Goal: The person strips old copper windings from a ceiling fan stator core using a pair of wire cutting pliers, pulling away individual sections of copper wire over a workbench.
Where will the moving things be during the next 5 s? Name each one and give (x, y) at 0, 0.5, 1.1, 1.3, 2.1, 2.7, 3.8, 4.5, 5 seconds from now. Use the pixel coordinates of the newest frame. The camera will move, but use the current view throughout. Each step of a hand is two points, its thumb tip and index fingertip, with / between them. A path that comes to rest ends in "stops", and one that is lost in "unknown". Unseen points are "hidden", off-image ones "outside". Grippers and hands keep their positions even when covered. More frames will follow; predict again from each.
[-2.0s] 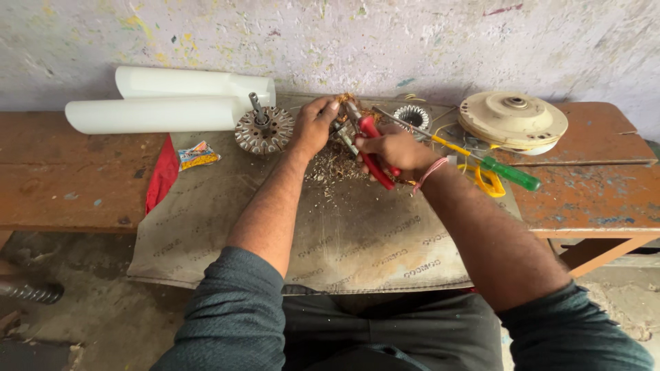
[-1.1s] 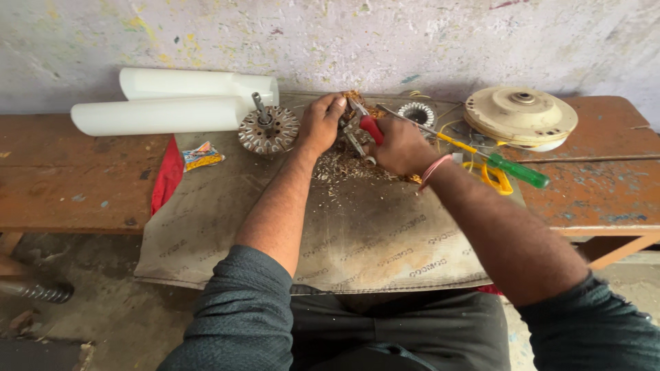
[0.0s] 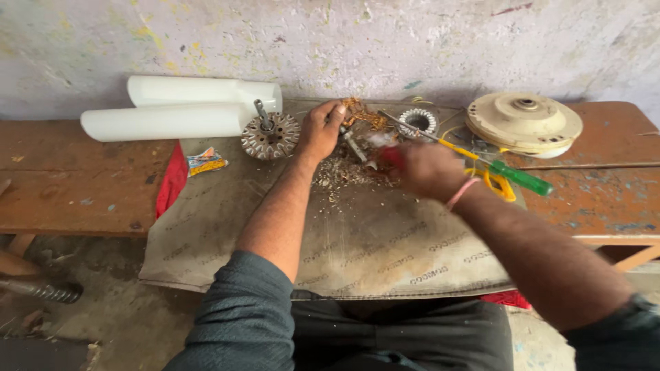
red-handled cutting pliers: (394, 155) (433, 135) (386, 130) (384, 133) (371, 151) (406, 149) (379, 137) (424, 55) (389, 116)
right hand: (401, 158)/(401, 143) (442, 150)/(447, 139) (388, 156)/(395, 137) (383, 157)/(392, 140) (372, 146)/(365, 158) (421, 166)/(409, 149) (370, 158)/(380, 162) (415, 88)/(414, 93) (391, 126)/(395, 129)

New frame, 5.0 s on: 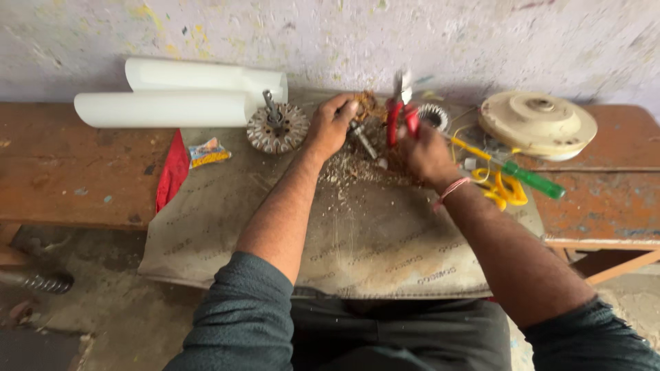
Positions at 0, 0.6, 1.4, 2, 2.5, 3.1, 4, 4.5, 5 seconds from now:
red-handled cutting pliers: (402, 111) (431, 86) (411, 112) (408, 113) (397, 124) (392, 126) (425, 135) (402, 113) (393, 113)
left hand: (355, 104)/(358, 100) (356, 102)/(354, 97) (366, 112)/(356, 103) (368, 101)/(355, 106) (352, 92)/(350, 96) (354, 96)/(356, 105) (351, 97)/(353, 89) (360, 109)/(363, 87) (359, 110)/(364, 89)
right hand: (404, 123)/(408, 125) (423, 111)/(415, 112) (407, 125)/(396, 122) (411, 138)/(409, 122) (396, 154)/(401, 120) (398, 149)/(404, 133) (417, 163)/(420, 162) (413, 139)/(410, 115) (399, 147)/(404, 131)

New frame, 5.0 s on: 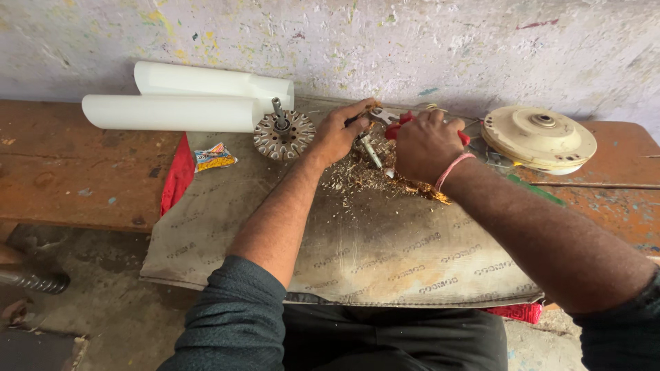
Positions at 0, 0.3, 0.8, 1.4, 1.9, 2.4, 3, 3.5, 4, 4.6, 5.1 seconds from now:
red-handled cutting pliers: (403, 126) (399, 122) (408, 136) (409, 131) (403, 147) (406, 147) (407, 137) (402, 139) (400, 152) (442, 167) (424, 151)
right hand: (408, 160)/(413, 144) (409, 153)/(411, 140) (401, 143)/(401, 154) (415, 158)/(419, 137) (400, 149)/(399, 164) (402, 162)/(417, 152) (403, 156)/(414, 139) (401, 162)/(409, 145) (397, 153)/(390, 162) (443, 179)/(447, 170) (432, 170)/(419, 160)

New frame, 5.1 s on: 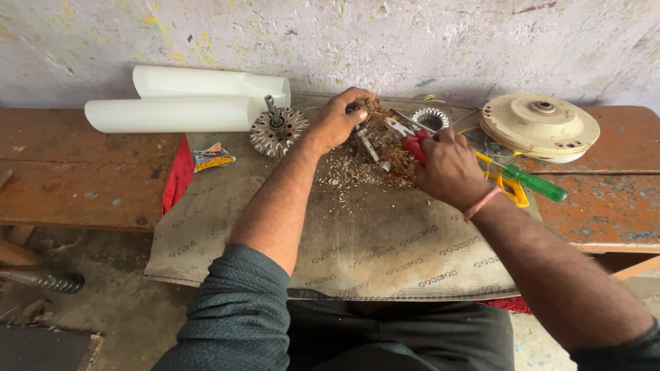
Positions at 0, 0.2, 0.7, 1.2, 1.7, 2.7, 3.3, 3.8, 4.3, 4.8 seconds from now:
red-handled cutting pliers: (417, 142) (405, 125) (395, 124) (401, 130) (387, 131) (395, 111) (401, 127) (396, 136) (419, 133) (404, 122)
stator core with shaft and old copper windings: (358, 122) (358, 123) (360, 126) (360, 124) (342, 123) (356, 121) stops
left hand: (367, 112)/(374, 96) (366, 115)/(371, 102) (368, 116)/(366, 96) (368, 111)/(366, 100) (312, 111)/(287, 66) (358, 115)/(362, 100) (358, 117)/(364, 99) stops
right hand: (426, 161)/(413, 151) (410, 148)/(407, 135) (401, 151)/(409, 128) (391, 136)/(395, 145) (375, 148)/(380, 153) (402, 126)/(405, 123) (408, 148)/(413, 137) (388, 151)/(392, 158) (407, 156)/(417, 156) (413, 148)/(419, 132)

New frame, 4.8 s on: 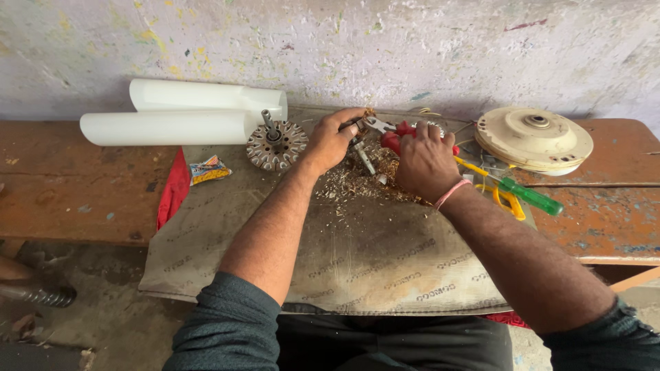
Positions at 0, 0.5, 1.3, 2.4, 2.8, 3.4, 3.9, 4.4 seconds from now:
red-handled cutting pliers: (400, 136) (399, 141) (381, 137) (419, 157) (421, 145) (402, 139) (398, 147) (392, 139)
left hand: (357, 127)/(364, 111) (356, 128)/(361, 105) (355, 130)/(354, 101) (353, 130)/(363, 113) (354, 131)/(357, 104) stops
right hand: (409, 162)/(415, 146) (389, 154)/(399, 165) (390, 158)/(397, 140) (423, 182)/(421, 172) (436, 172)/(414, 148) (410, 164)/(405, 143) (403, 174)/(399, 153) (398, 167)/(402, 148)

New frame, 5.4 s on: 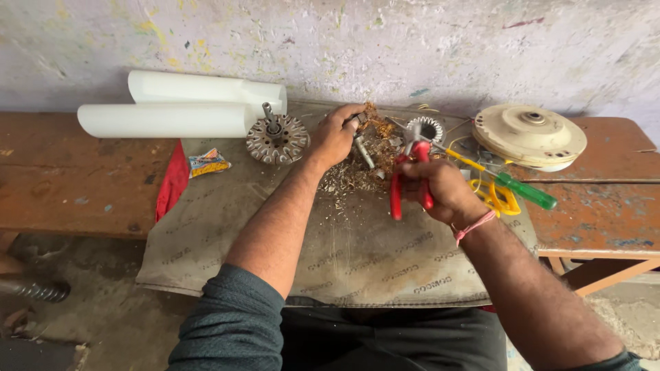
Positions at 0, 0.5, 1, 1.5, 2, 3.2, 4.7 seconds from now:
red-handled cutting pliers: (411, 160) (406, 150) (409, 147) (407, 151) (392, 142) (381, 150) (402, 145)
left hand: (358, 121)/(366, 106) (360, 109)/(368, 94) (373, 114)/(370, 109) (371, 117)/(362, 123) (363, 120)/(368, 105) (365, 110)/(372, 106) (368, 111)/(372, 111)
right hand: (411, 160)/(403, 157) (410, 171)/(400, 167) (412, 167)/(404, 163) (410, 170)/(399, 166) (414, 155)/(385, 150) (397, 145)/(377, 157) (410, 159)/(408, 143)

